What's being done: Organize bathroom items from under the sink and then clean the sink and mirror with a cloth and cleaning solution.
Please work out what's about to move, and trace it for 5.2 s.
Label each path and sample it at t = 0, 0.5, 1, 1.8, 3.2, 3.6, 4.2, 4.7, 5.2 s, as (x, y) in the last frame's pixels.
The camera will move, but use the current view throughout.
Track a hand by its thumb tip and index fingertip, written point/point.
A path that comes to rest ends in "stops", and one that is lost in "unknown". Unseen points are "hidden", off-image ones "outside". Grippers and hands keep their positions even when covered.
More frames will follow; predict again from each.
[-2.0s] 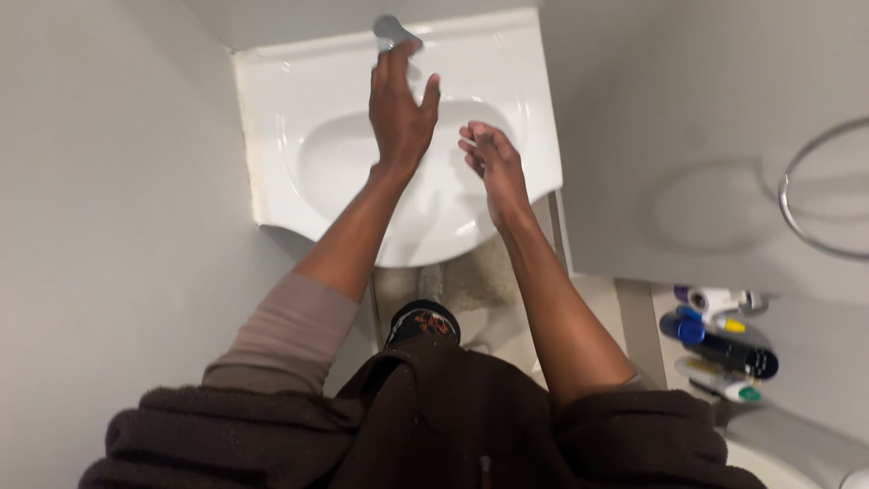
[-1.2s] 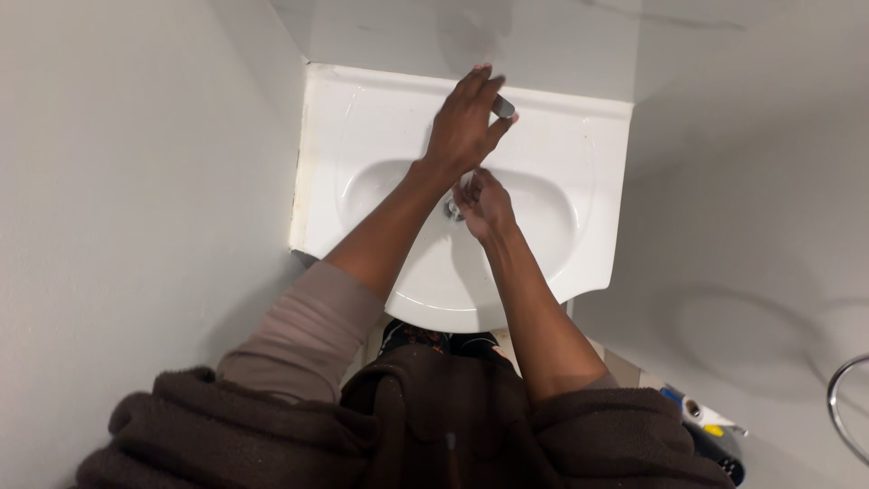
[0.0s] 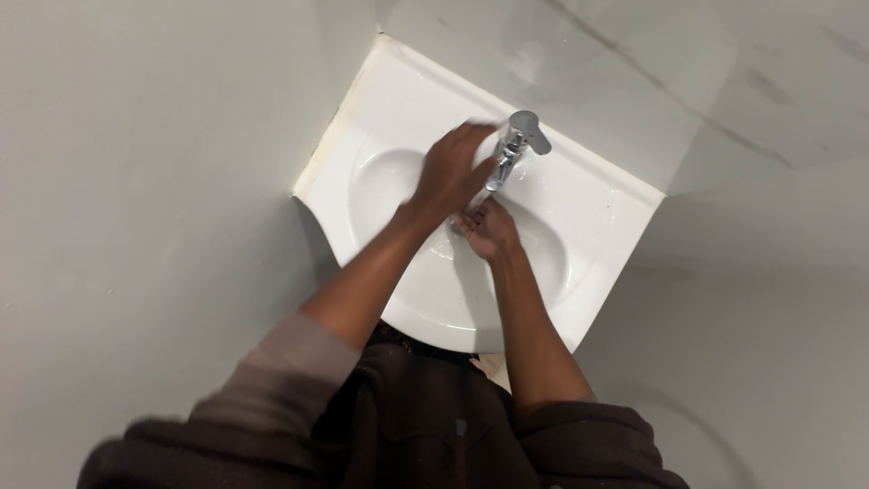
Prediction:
left hand: (496, 163)/(494, 125) (395, 289)/(382, 258) (471, 221)/(485, 222) (455, 211)/(479, 225) (424, 310)/(417, 290) (447, 249)/(446, 244) (468, 249)/(475, 245) (467, 249)/(474, 248) (459, 234)/(470, 231)
right hand: (482, 198)/(469, 198) (471, 217)/(458, 215) (493, 227)/(476, 222) (484, 222)/(466, 222) (424, 292)/(417, 265) (469, 240)/(453, 243) (516, 233)/(503, 232) (515, 230)/(516, 196) (479, 264)/(469, 249)

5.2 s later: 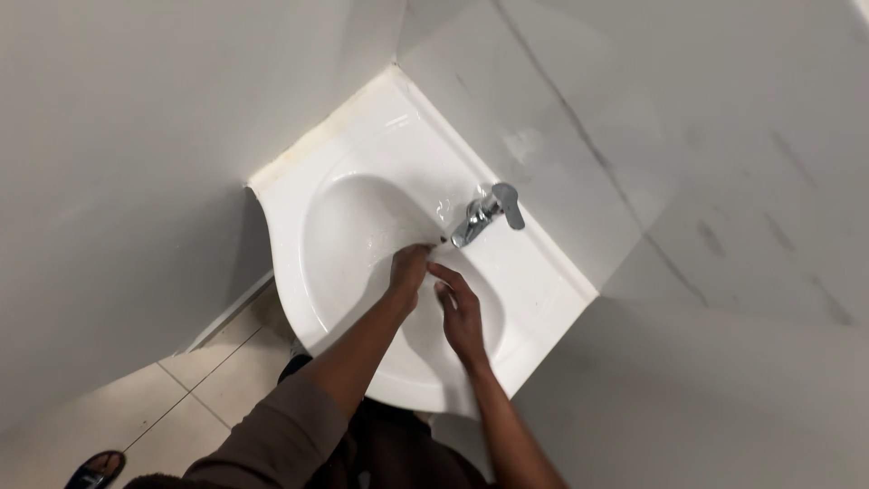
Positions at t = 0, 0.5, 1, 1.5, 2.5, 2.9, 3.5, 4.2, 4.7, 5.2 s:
chrome faucet lever: (508, 204) (508, 204) (494, 205) (362, 219) stops
left hand: (425, 246)/(436, 248) (513, 222)/(496, 187) (516, 237)/(525, 221) (390, 225)/(368, 232) (382, 240)/(366, 207) (321, 249)/(306, 225) outside outside outside outside
right hand: (443, 282)/(435, 264) (439, 246)/(425, 241) (403, 245)/(388, 247) (358, 268)/(377, 234) (392, 237)/(404, 222) (299, 263)/(304, 241) outside outside outside outside

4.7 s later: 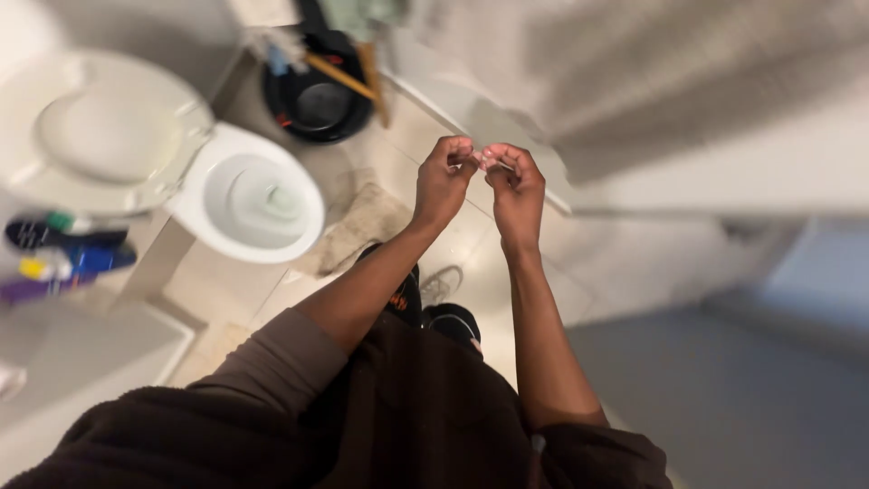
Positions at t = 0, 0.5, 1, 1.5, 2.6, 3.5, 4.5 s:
blue cloth: (277, 60) (277, 60) (369, 156) (352, 222) outside (326, 431) outside
white cleaner bottle with green cap and yellow label: (71, 221) (71, 221) (71, 221) (71, 221) (71, 221) (312, 367) outside
left hand: (477, 158)/(469, 144) (412, 274)/(403, 268) (384, 237)/(374, 233) (364, 238)/(361, 236) outside (337, 418)/(307, 422) outside
right hand: (491, 162)/(491, 148) (429, 271)/(417, 257) (372, 185)/(370, 167) (373, 225)/(367, 220) outside (329, 361)/(312, 351) outside

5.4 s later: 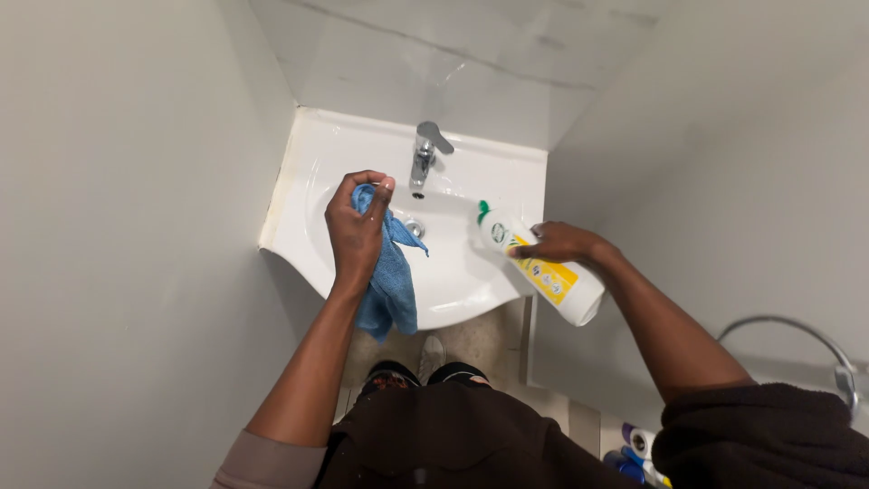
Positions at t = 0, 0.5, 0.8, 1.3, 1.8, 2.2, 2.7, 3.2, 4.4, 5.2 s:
blue cloth: (386, 265) (369, 213) (356, 232) (352, 269) (338, 257) (327, 248) (379, 262) (414, 257) (375, 274) (375, 274)
white cleaner bottle with green cap and yellow label: (539, 266) (527, 206) (503, 233) (401, 203) (525, 236) (523, 238) (564, 195) (576, 204) outside outside
left hand: (395, 184)/(388, 184) (362, 146)/(354, 144) (330, 172)/(325, 172) (295, 202)/(297, 207) (272, 178)/(275, 183) (281, 173)/(284, 180) (403, 217)/(398, 202) (439, 243)/(432, 214) outside outside
right hand: (514, 250)/(540, 243) (506, 202)/(528, 187) (477, 230)/(499, 213) (384, 214)/(405, 197) (509, 256)/(518, 235) (518, 252)/(518, 224) (549, 208)/(562, 191) (559, 218)/(574, 199) outside outside

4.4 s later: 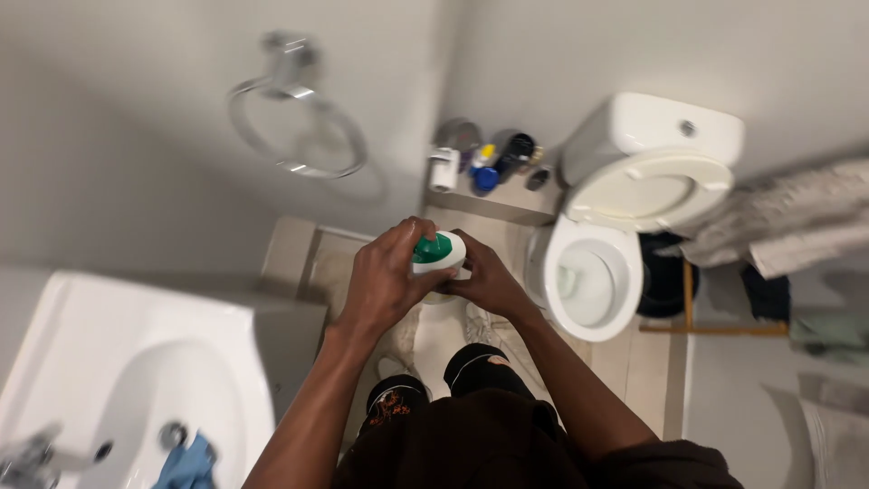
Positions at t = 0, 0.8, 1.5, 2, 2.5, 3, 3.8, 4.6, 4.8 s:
chrome faucet lever: (14, 459) (14, 459) (14, 459) (14, 459) (14, 459) (14, 459) outside outside outside
blue cloth: (186, 466) (186, 466) (186, 466) (186, 466) (186, 466) (174, 462) (182, 401) (188, 403) (191, 393)
white cleaner bottle with green cap and yellow label: (437, 258) (588, 122) (631, 86) (631, 86) hidden hidden hidden hidden hidden
left hand: (455, 275)/(431, 234) (591, 156)/(558, 124) (553, 124)/(527, 112) (429, 256)/(394, 231) outside outside outside outside outside
right hand: (434, 287)/(434, 246) (576, 131)/(594, 99) (566, 105)/(569, 89) (416, 227)/(412, 227) outside outside (57, 450)/(62, 454) (88, 456)/(97, 458) (166, 476)/(96, 487)

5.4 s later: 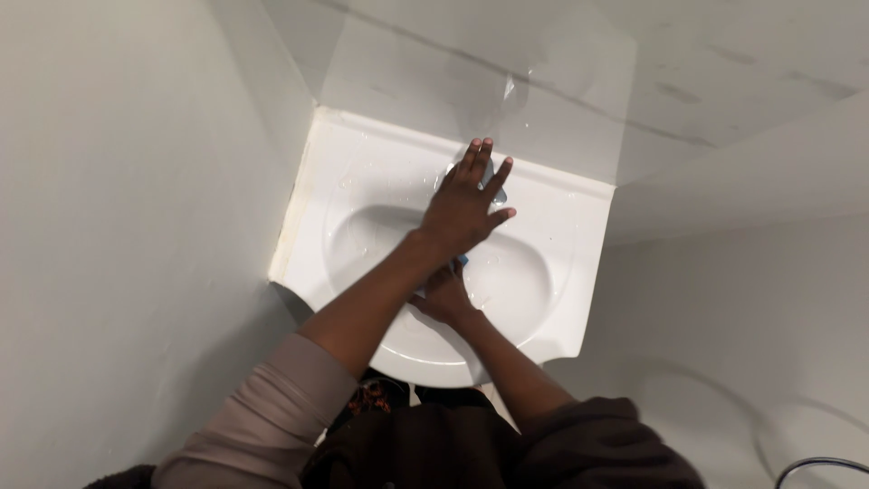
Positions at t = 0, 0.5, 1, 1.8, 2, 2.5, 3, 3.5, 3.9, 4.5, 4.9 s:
blue cloth: (448, 270) (466, 317) (437, 315) (380, 313) (444, 344) (437, 351) (378, 268) (386, 178) (343, 185) (416, 175) (401, 167)
left hand: (510, 218)/(505, 165) (369, 299)/(351, 270) (372, 290)/(348, 256) (372, 294)/(355, 263) (371, 290)/(355, 265) (380, 295)/(362, 269) (386, 300)/(336, 251) (379, 292)/(325, 246) (367, 285)/(324, 245) (365, 276)/(323, 244) (366, 275)/(327, 242)
right hand: (408, 290)/(420, 252) (444, 343)/(455, 309) (429, 338)/(415, 306) (363, 346)/(360, 320) (424, 364)/(416, 347) (421, 370)/(416, 348) (346, 311)/(348, 273) (361, 187)/(354, 165) (332, 199)/(323, 184) (389, 184)/(384, 176) (370, 185)/(379, 158)

